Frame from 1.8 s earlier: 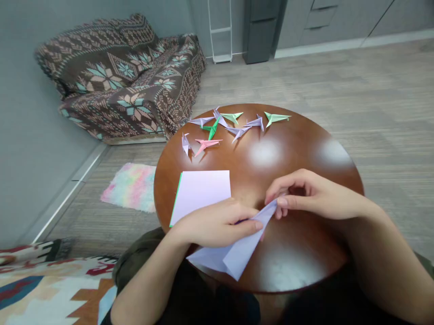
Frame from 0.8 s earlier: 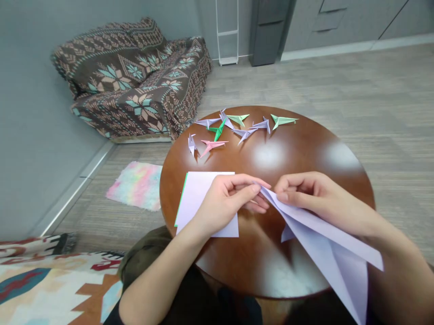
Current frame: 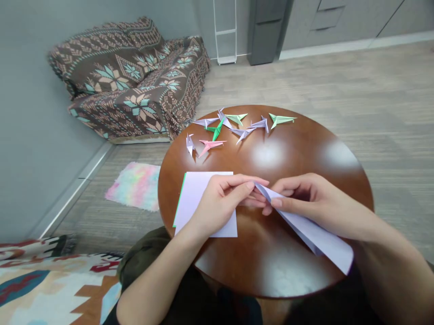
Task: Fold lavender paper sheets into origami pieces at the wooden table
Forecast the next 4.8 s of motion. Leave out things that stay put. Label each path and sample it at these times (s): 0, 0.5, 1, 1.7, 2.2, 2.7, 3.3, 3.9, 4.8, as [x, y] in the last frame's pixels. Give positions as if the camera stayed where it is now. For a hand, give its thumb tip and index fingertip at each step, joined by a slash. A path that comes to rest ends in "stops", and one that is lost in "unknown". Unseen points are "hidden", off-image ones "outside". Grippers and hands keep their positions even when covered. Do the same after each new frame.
creased lavender origami sheet: [309, 230] [305, 232] [294, 233] [287, 233] [286, 226] [283, 225] [257, 223] [247, 221] [243, 226]
left hand: [261, 184]/[271, 186] [263, 183]/[270, 190] [256, 181]/[262, 188] [260, 181]/[261, 187] [258, 176]/[256, 184] [260, 176]/[259, 182] [277, 218]/[277, 198] [269, 208]/[267, 216] [275, 209]/[270, 218]
right hand: [266, 204]/[266, 215] [264, 202]/[265, 219] [257, 198]/[256, 213] [255, 198]/[252, 208] [256, 192]/[254, 207] [256, 195]/[254, 207] [259, 197]/[263, 199] [260, 201]/[269, 205] [262, 191]/[277, 202]

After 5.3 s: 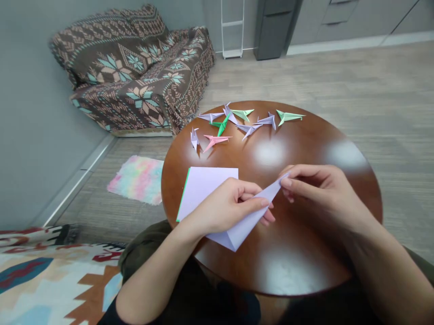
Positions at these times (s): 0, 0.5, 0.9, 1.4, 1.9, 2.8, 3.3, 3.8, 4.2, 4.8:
creased lavender origami sheet: [248, 222] [249, 224] [269, 221] [276, 232] [275, 232] [277, 235] [259, 254] [260, 259] [294, 249] [329, 252]
left hand: [283, 201]/[275, 213] [280, 206]/[277, 215] [294, 195]/[275, 196] [283, 186]/[265, 192] [280, 188]/[265, 194] [271, 178]/[259, 182] [286, 199]/[263, 190] [290, 204]/[272, 197] [293, 195]/[262, 188] [274, 195]/[269, 193]
right hand: [279, 187]/[285, 194] [277, 182]/[292, 195] [272, 186]/[278, 189] [263, 199]/[266, 206] [260, 200]/[265, 208] [259, 202]/[269, 210] [277, 185]/[274, 189] [272, 199]/[277, 201] [269, 195]/[273, 200] [273, 204]/[282, 213]

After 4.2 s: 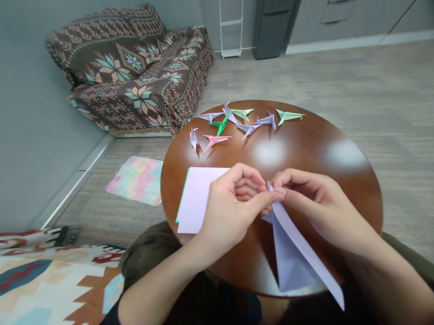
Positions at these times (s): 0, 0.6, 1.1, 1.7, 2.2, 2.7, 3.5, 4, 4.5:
creased lavender origami sheet: [296, 250] [331, 253] [337, 261] [338, 263] [334, 261] [320, 250] [316, 245] [309, 239] [307, 238]
left hand: [294, 196]/[262, 189] [275, 196]/[270, 193] [276, 203]/[269, 196] [274, 203]/[269, 197] [270, 200]/[266, 197] [291, 191]/[271, 191] [285, 190]/[268, 193] [272, 178]/[261, 186] [283, 185]/[266, 188]
right hand: [270, 195]/[273, 200] [273, 204]/[283, 213] [274, 200]/[278, 216] [274, 204]/[278, 219] [273, 205]/[279, 219] [272, 194]/[275, 209] [272, 195]/[275, 208] [268, 195]/[274, 206] [266, 194]/[271, 202]

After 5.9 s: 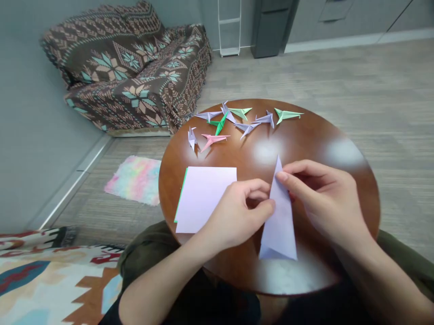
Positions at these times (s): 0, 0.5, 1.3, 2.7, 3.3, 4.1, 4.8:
creased lavender origami sheet: [279, 220] [266, 205] [264, 215] [275, 221] [277, 209] [280, 214] [288, 217]
left hand: [281, 206]/[283, 206] [267, 190]/[272, 182] [267, 197]/[271, 194] [279, 185]/[262, 188] [282, 189]/[267, 189] [273, 197]/[267, 196] [260, 191]/[268, 188]
right hand: [275, 175]/[277, 179] [271, 187]/[275, 189] [274, 185]/[286, 192] [267, 195]/[273, 199] [268, 194]/[273, 197] [270, 200]/[274, 205] [276, 201]/[284, 211]

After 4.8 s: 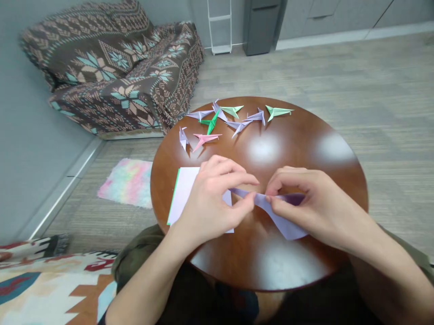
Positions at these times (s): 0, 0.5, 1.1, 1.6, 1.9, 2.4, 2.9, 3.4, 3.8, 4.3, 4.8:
creased lavender origami sheet: [277, 215] [277, 219] [278, 213] [279, 213] [284, 213] [278, 205] [276, 225] [276, 226] [297, 240] [306, 235] [274, 220]
left hand: [250, 189]/[257, 186] [255, 202]/[259, 208] [255, 204]/[258, 210] [246, 201]/[248, 207] [232, 194]/[235, 201] [250, 176]/[242, 182] [253, 181]/[240, 188] [253, 187]/[243, 186] [238, 201]/[237, 207] [232, 182]/[232, 189] [257, 182]/[242, 189]
right hand: [265, 199]/[274, 209] [269, 204]/[271, 214] [270, 206]/[270, 215] [272, 206]/[274, 214] [282, 203]/[287, 214] [266, 187]/[272, 195] [258, 193]/[259, 202] [263, 195]/[261, 203] [270, 209]/[275, 220] [277, 206]/[282, 217] [262, 199]/[267, 206]

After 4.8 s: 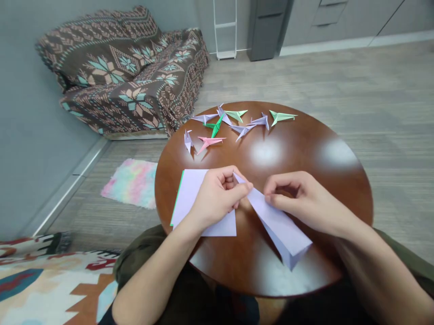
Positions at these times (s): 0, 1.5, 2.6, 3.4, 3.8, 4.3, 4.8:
creased lavender origami sheet: [278, 224] [253, 183] [255, 167] [267, 156] [254, 151] [252, 160] [250, 164]
left hand: [261, 186]/[246, 192] [239, 172]/[235, 175] [237, 169]/[230, 152] [219, 149]/[220, 139] [260, 181]/[209, 120] [244, 177]/[242, 153] [251, 182]/[244, 169]
right hand: [266, 203]/[270, 210] [278, 170]/[275, 175] [275, 172]/[275, 154] [295, 144]/[299, 149] [286, 154]/[292, 148] [284, 165]/[276, 162] [268, 184]/[268, 162]

